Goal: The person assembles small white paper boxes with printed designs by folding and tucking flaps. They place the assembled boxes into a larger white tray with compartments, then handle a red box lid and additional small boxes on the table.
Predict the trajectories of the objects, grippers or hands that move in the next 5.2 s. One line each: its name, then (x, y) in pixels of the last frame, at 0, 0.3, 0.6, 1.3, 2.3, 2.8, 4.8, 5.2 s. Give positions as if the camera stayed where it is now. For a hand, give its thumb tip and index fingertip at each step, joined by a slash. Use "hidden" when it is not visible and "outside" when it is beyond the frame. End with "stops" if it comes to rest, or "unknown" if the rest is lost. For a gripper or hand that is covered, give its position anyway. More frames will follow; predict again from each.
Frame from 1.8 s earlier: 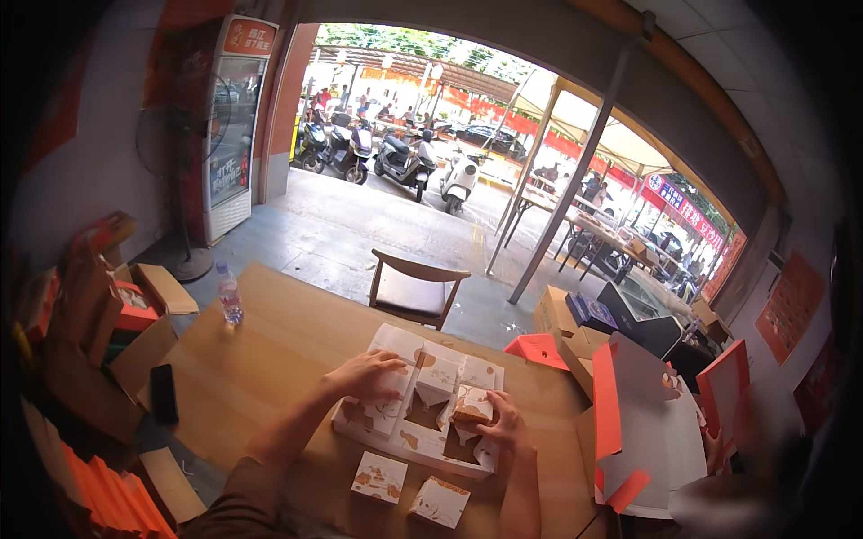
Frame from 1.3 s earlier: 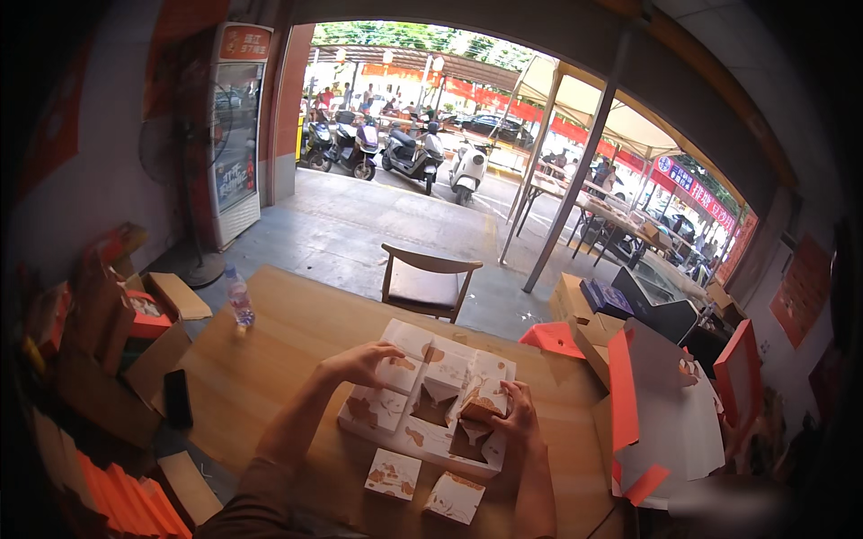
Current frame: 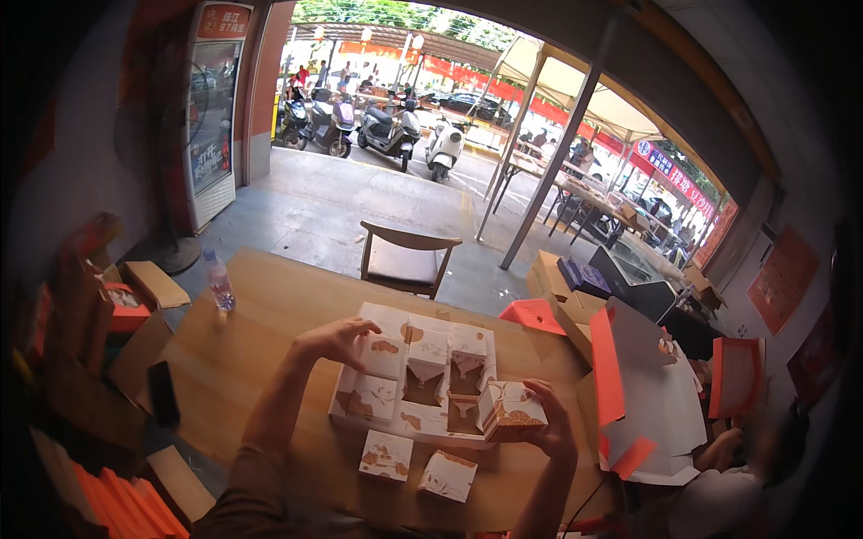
small white box with large gold print: (512, 408) (520, 465) (500, 479) (499, 475) (485, 472) (484, 472) (476, 475) (476, 475)
small white box with gold leaf print: (380, 354) (379, 356) (386, 355) (353, 391) (332, 454) stops
small white box with lotus print: (367, 396) (367, 396) (367, 396) (367, 396) (384, 400) (388, 383) (422, 408) (422, 408)
small white box with gold semicircle: (384, 321) (384, 321) (384, 321) (384, 321) (384, 321) (384, 321) (394, 356) (415, 379)
small white box with gold spot: (471, 340) (471, 340) (471, 340) (471, 340) (471, 340) (471, 340) (517, 355) (515, 354)
left hand: (362, 369)/(379, 333) (360, 372)/(381, 336) (365, 369)/(384, 335) (322, 405)/(352, 366) (356, 417)/(377, 380) (348, 395)/(369, 356) (336, 361)/(361, 330) (376, 367)/(398, 326)
right hand: (516, 436)/(526, 383) (530, 489)/(535, 446) (510, 499)/(525, 455) (503, 491)/(526, 454) (495, 490)/(503, 464) (469, 493)/(491, 465) (509, 376)/(521, 340) (511, 372)/(521, 341)

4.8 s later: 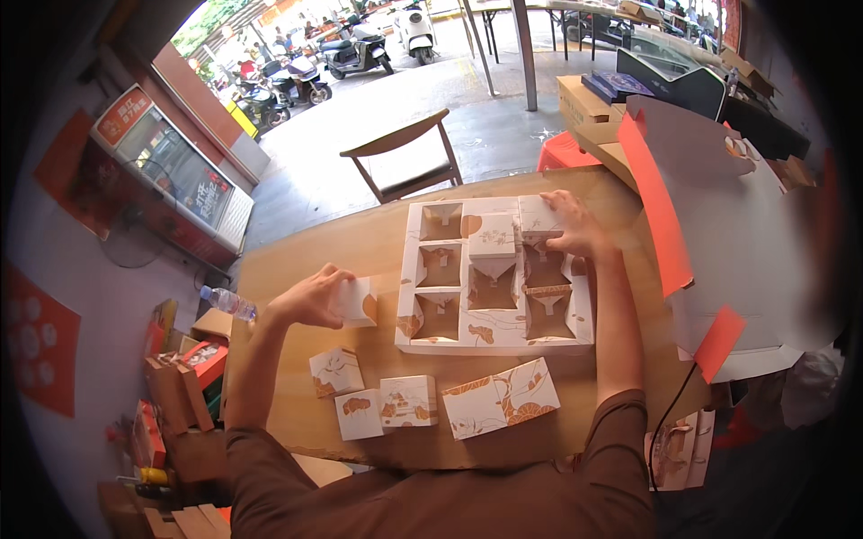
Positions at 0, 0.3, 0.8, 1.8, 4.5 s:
small white box with gold semicircle: (355, 302) (352, 325) stops
small white box with gold lettering: (491, 237) (491, 237) (481, 228) (469, 210) (426, 331)
small white box with gold spot: (541, 216) (536, 216) (533, 208) (515, 209) (486, 342)
left hand: (339, 318)/(352, 272) (375, 306)/(380, 250) (464, 253)/(486, 205) (458, 230)/(474, 187) unknown
right hand: (544, 243)/(543, 194) (543, 240)/(540, 195) (534, 222)/(541, 193) (517, 237)/(523, 195) (515, 435)/(525, 365)

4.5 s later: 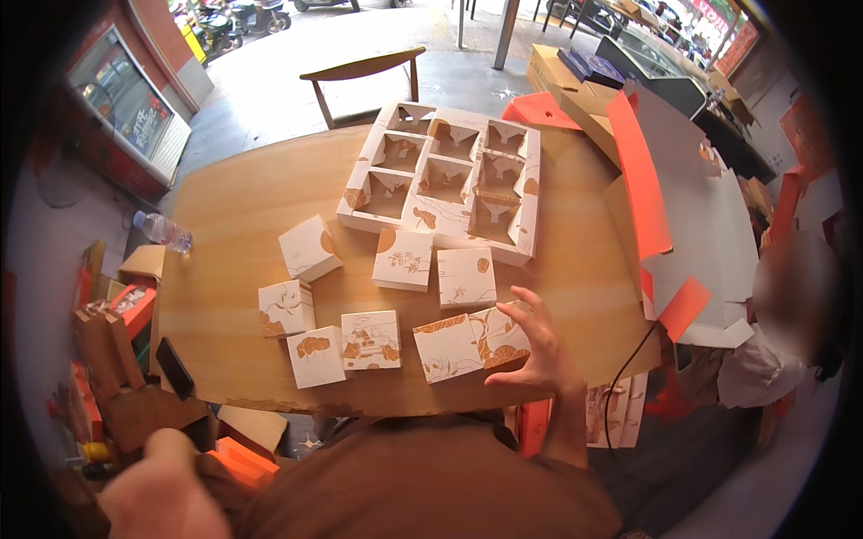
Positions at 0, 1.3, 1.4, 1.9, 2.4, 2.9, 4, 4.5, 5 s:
small white box with gold scenery print: (371, 340) (371, 340) (371, 340) (371, 340) (371, 340) (388, 346) (625, 332) stops
small white box with thin stem print: (446, 348) (437, 270) (465, 284) (577, 280) (587, 276) stops
small white box with large gold print: (499, 336) (499, 283) (528, 294) (624, 282) (633, 279) stops
small white box with gold leaf print: (317, 356) (317, 356) (317, 356) (317, 356) (317, 356) (326, 353) (573, 335) stops
small white box with lotus print: (286, 309) (286, 309) (286, 309) (286, 309) (286, 309) (286, 309) (286, 309) (266, 297) (302, 229)
small white box with gold lettering: (403, 257) hidden hidden (572, 306) (573, 309) (573, 309) hidden hidden hidden
small white box with gold spot: (467, 276) hidden hidden (615, 311) (621, 311) (621, 311) hidden hidden hidden
right hand: (490, 378)/(506, 305) (497, 323)/(506, 275) (523, 329)/(536, 284) (596, 319)/(643, 297) (544, 370)/(568, 352) (413, 380)/(390, 333) (469, 393)/(472, 374) (443, 378)/(437, 357) (447, 375)/(443, 356)

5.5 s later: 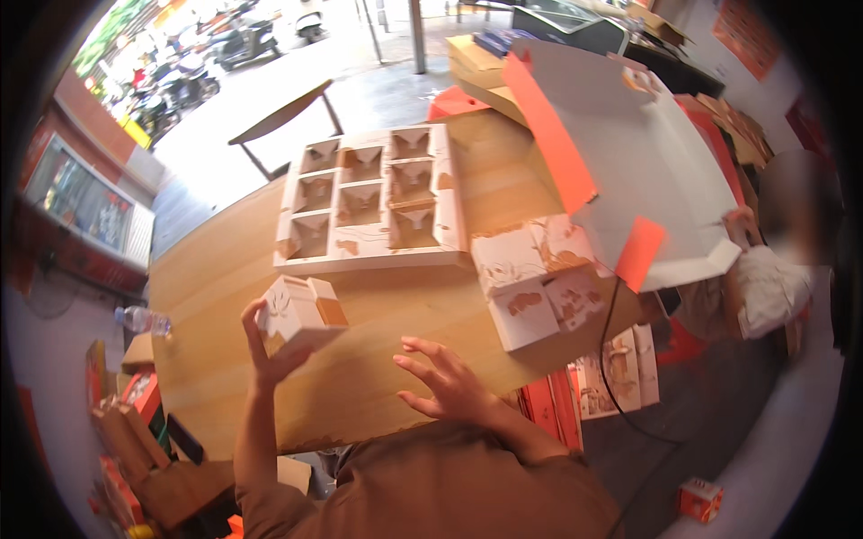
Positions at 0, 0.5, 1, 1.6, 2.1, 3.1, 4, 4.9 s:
white compartment tray: (367, 198) (367, 198) (367, 198) (367, 198) (362, 209) (310, 250) (315, 271) (348, 302)
small white box with lotus print: (291, 314) (512, 345) (526, 308) stops
small white box with gold semicircle: (325, 310) (580, 339) (583, 289) stops
left hand: (315, 350)/(266, 301) (518, 387)/(496, 315) (511, 361)/(501, 285) (519, 349)/(499, 262) (319, 282)/(308, 266) (270, 323)/(235, 309) (241, 313)/(238, 299) (273, 343)/(265, 329)
right hand: (404, 394)/(401, 363) (535, 352)/(603, 348) (555, 349)/(613, 315) (531, 356)/(589, 317) (426, 359)/(418, 323) (337, 321)/(286, 299) (340, 357)/(293, 335) (384, 227)/(393, 182)

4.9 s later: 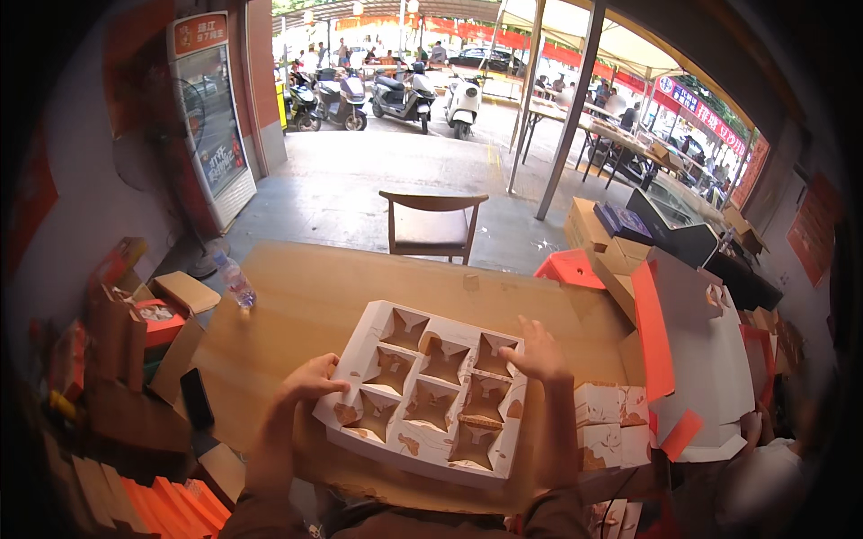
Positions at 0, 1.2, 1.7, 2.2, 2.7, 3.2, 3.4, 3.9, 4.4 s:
white compartment tray: (429, 391) (415, 419) (408, 418) (407, 417) (408, 416) (389, 378) stops
left hand: (347, 386)/(342, 370) (348, 379)/(345, 359) (345, 368)/(337, 362) (345, 368)/(343, 348) (372, 399)/(372, 358) (347, 368)/(338, 332) (350, 372)/(346, 335) (357, 382)/(357, 344) (357, 383)/(355, 345)
right hand: (501, 349)/(520, 318) (470, 358)/(478, 354) (455, 357)/(469, 341) (448, 356)/(462, 340) (450, 353)/(462, 335) (455, 344)/(458, 325) (454, 348)/(454, 328) (434, 356)/(430, 337) (431, 366)/(417, 348)

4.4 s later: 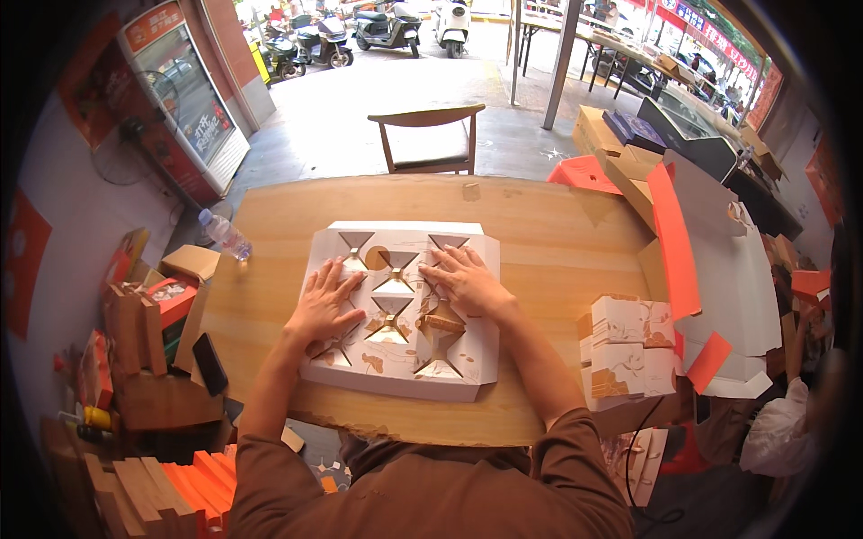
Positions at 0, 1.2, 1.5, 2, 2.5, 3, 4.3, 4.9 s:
left hand: (365, 313)/(359, 274) (354, 325)/(349, 288) (375, 364)/(365, 315) (360, 353)/(349, 305) (344, 350)/(354, 326) (368, 295)/(362, 260) (385, 272)/(364, 242) (386, 255)/(361, 223)
right hand: (440, 285)/(423, 268) (426, 332)/(417, 271) (425, 336)/(417, 272) (427, 342)/(421, 267) (428, 343)/(420, 270) (429, 343)/(421, 270) (415, 280)/(434, 241) (414, 279)/(431, 235)

